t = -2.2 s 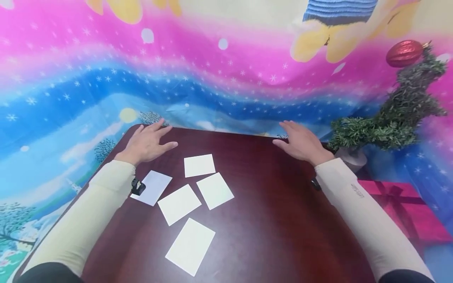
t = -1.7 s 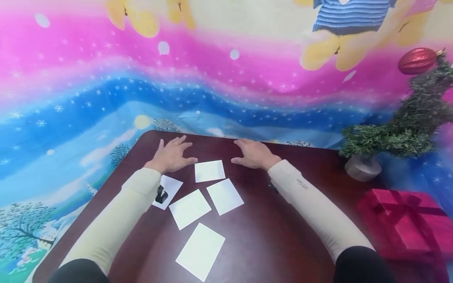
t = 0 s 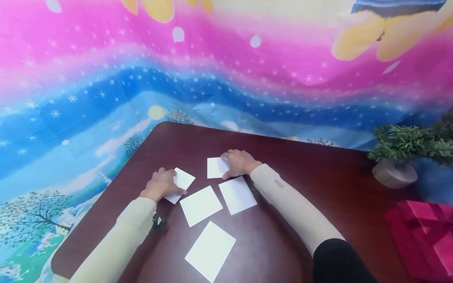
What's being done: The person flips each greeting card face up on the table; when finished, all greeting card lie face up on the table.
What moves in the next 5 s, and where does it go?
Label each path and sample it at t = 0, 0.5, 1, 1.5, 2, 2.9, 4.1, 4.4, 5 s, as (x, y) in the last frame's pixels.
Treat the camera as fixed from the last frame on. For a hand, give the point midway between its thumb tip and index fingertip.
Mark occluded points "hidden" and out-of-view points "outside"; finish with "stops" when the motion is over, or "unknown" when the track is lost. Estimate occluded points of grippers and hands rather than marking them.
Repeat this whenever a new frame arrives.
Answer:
white greeting card with colorful cake picture: (219, 167) (220, 167) (219, 167) (219, 166) (221, 165) (246, 161) (273, 162) (270, 156) (269, 157)
white greeting card with lettering: (178, 184) (176, 185) (176, 185) (169, 186) stops
left hand: (181, 184) (176, 185) (179, 183) (212, 165) (217, 167) (240, 157) (263, 168) (261, 167) (262, 163)
right hand: (224, 167) (228, 168) (227, 165) (226, 165) (227, 166) (245, 160) (281, 157) (280, 157) (283, 152)

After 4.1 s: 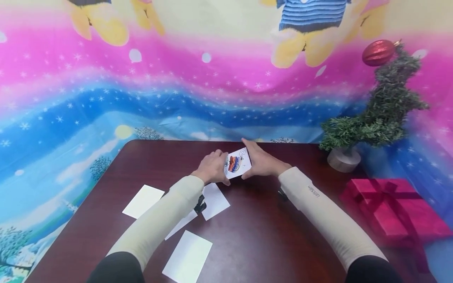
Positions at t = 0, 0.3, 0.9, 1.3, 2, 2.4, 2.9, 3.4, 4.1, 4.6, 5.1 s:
white greeting card with colorful cake picture: (237, 163) (233, 158) (231, 159) (232, 167) (234, 162) (242, 172) (250, 171) (264, 176) (266, 174) (264, 175) (257, 177)
left hand: (231, 170) (229, 169) (228, 165) (231, 167) (229, 164) (236, 168) (245, 173) (258, 180) (259, 177) (255, 172) (212, 167)
right hand: (244, 158) (244, 157) (247, 153) (247, 153) (250, 159) (251, 163) (256, 170) (268, 177) (270, 176) (265, 172) (230, 169)

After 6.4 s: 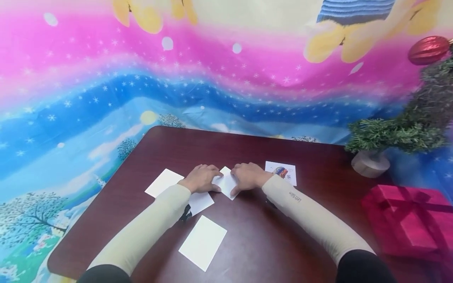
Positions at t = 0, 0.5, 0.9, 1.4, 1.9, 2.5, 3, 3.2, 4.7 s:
white Happy Birthday card: (228, 182) (225, 177) (227, 178) (230, 179) (231, 178) (231, 179) (235, 176) (239, 173) (241, 159)
left hand: (223, 183) (208, 190) (225, 178) (227, 179) (228, 178) (226, 181) (233, 177) (240, 169) (235, 160)
right hand: (233, 185) (232, 181) (234, 182) (236, 182) (236, 181) (237, 185) (237, 180) (239, 175) (248, 157)

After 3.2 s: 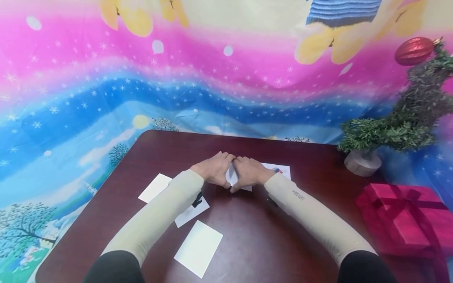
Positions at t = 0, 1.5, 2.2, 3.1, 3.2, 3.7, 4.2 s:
white Happy Birthday card: (233, 176) (234, 161) (246, 171) (272, 193) (273, 196) (275, 203) (275, 205)
left hand: (235, 172) (229, 162) (240, 172) (192, 206) stops
right hand: (233, 177) (242, 159) (254, 169) (282, 193) (283, 195) (285, 204) (284, 205)

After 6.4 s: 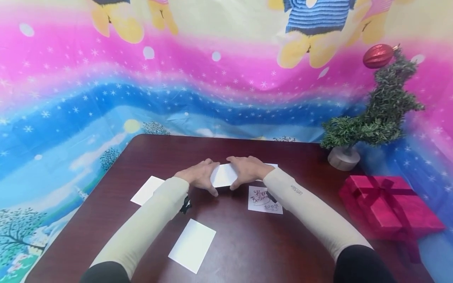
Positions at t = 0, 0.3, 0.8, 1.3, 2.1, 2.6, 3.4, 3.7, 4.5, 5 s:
white Happy Birthday card: (224, 175) (222, 171) (221, 164) (222, 165) (224, 162) (226, 166) (220, 174) stops
white greeting card with lettering: (148, 191) (148, 191) (148, 191) (148, 191) (148, 191) (148, 191) (148, 191) (148, 191) (159, 195) (162, 193)
left hand: (221, 181) (220, 178) (219, 160) (221, 161) (222, 161) (224, 166) (218, 176) (218, 176) (170, 190) (164, 199)
right hand: (230, 173) (227, 174) (231, 166) (230, 164) (234, 162) (234, 165) (227, 172) (228, 172) (207, 174) (181, 187)

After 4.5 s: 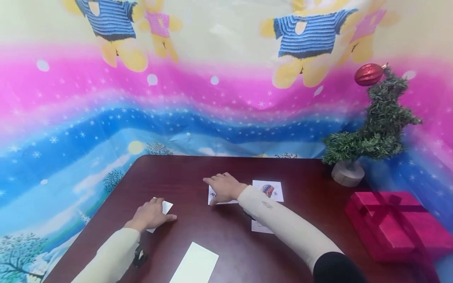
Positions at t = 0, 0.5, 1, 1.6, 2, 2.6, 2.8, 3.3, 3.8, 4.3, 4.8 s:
white greeting card with lettering: (160, 214) (163, 212) (167, 212) (168, 211) (168, 211) (169, 211) (169, 212) (174, 210) (181, 205) (189, 187) (194, 191)
left hand: (171, 209) (165, 218) (166, 215) (166, 214) (166, 215) (169, 215) (170, 216) (173, 213) (184, 205) (187, 193) (187, 185)
right hand: (208, 192) (182, 206) (182, 209) (178, 208) (178, 208) (179, 212) (180, 212) (183, 211) (187, 206) (195, 189) (193, 188)

